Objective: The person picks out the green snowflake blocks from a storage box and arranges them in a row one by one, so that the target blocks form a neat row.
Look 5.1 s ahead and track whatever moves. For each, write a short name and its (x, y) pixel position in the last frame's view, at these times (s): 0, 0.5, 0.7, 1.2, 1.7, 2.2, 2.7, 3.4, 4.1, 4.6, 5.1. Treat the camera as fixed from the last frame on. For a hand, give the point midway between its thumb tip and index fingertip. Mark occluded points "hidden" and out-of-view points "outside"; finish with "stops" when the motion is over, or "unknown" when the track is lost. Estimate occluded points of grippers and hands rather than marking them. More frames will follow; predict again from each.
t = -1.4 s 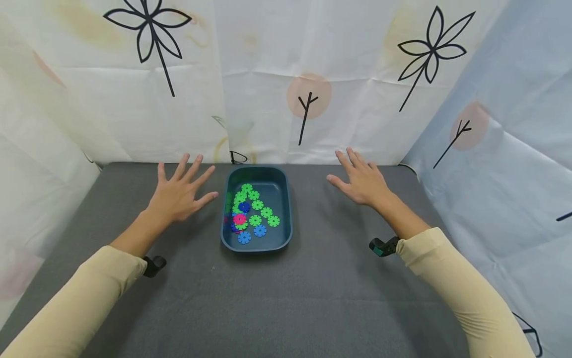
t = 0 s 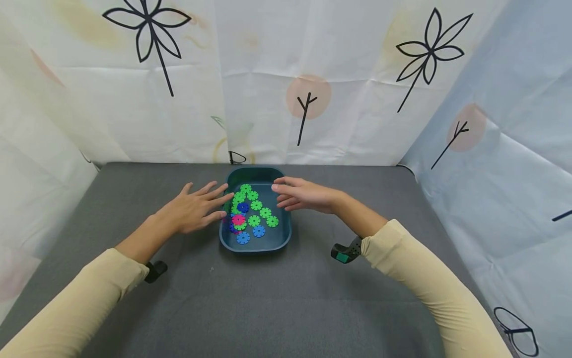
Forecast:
green snowflake block: (254, 221) (254, 221) (254, 221) (251, 220) (246, 221) (233, 225) (230, 228) (227, 235) (230, 240) (235, 237) (265, 221)
right hand: (272, 186) (259, 196) (255, 200) (241, 208) (235, 209) (228, 211) (225, 213) (225, 220) (226, 226) (234, 224) (266, 209)

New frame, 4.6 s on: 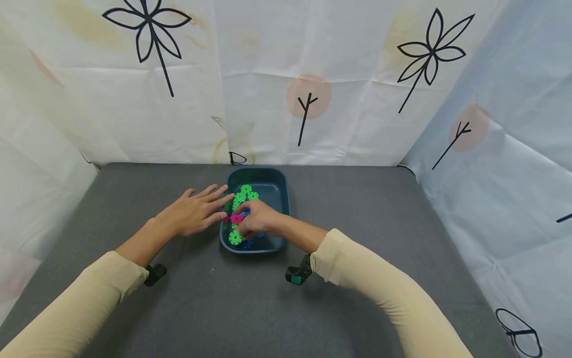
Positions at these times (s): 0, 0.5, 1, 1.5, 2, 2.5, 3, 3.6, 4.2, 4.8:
green snowflake block: (235, 238) (265, 222) (301, 197) (303, 205) stops
right hand: (234, 224) (267, 210) (304, 190) (309, 199) (307, 202) (307, 203) (300, 181) (266, 193) (246, 207) (235, 215)

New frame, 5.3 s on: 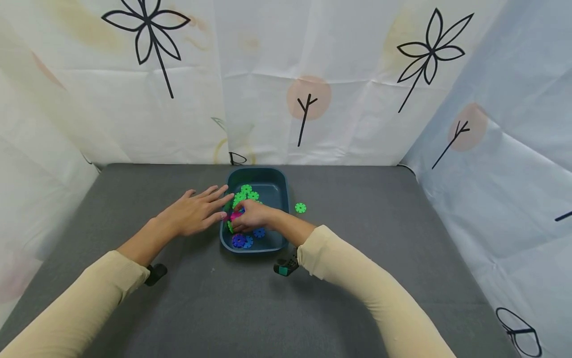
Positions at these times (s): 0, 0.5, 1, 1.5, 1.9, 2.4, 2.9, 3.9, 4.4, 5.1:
green snowflake block: (231, 227) (228, 227) (228, 227) (232, 227) (245, 227) (282, 214) (311, 205) stops
right hand: (231, 219) (226, 218) (227, 217) (232, 219) (246, 218) (282, 207) (316, 200) (317, 204) (316, 204) (304, 182)

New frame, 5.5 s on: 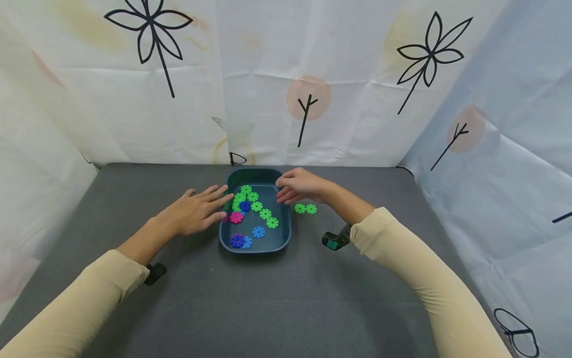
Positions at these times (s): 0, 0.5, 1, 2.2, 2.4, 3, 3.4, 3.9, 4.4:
green snowflake block: (272, 222) (272, 222) (268, 224) (245, 232) (238, 234) (231, 237) (231, 243) (235, 247) (242, 246)
right hand: (274, 186) (260, 204) (258, 207) (241, 211) (236, 214) (226, 223) (225, 230) (227, 237) (233, 234)

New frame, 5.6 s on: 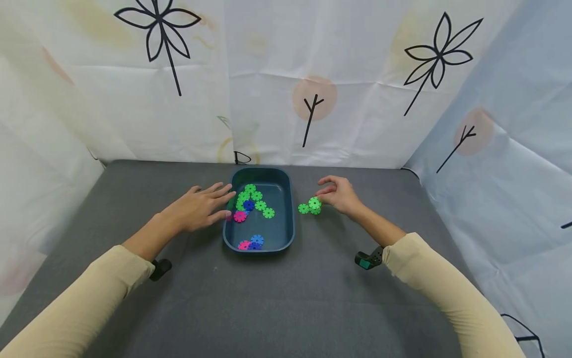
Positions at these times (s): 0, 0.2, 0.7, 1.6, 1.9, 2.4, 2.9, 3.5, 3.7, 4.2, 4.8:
green snowflake block: (315, 203) (322, 203) (326, 208) stops
green snowflake block: (268, 213) (268, 213) (268, 213) (268, 213) (268, 213) (268, 213) (265, 214) (252, 219) (246, 222) (238, 221) (233, 220)
right hand: (316, 192) (326, 194) (332, 200) (317, 186) (297, 181) (267, 193) (260, 200) (247, 206) (244, 208) (236, 210) (231, 214)

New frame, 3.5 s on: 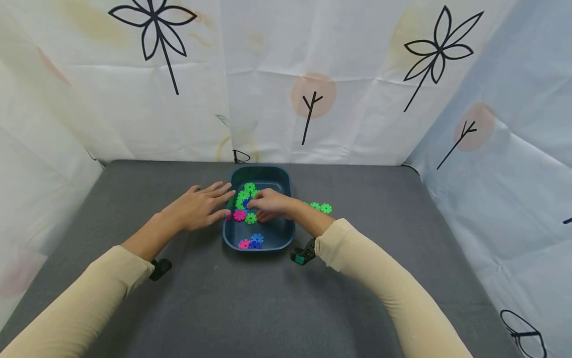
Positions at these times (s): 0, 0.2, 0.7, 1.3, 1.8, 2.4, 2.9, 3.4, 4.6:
green snowflake block: (251, 218) (245, 221) (237, 220) (232, 219) (232, 221) (231, 229) (236, 230) (249, 226) (338, 205)
right hand: (247, 206) (243, 207) (236, 209) (230, 213) (228, 222) (228, 227) (233, 228) (251, 223) (344, 204)

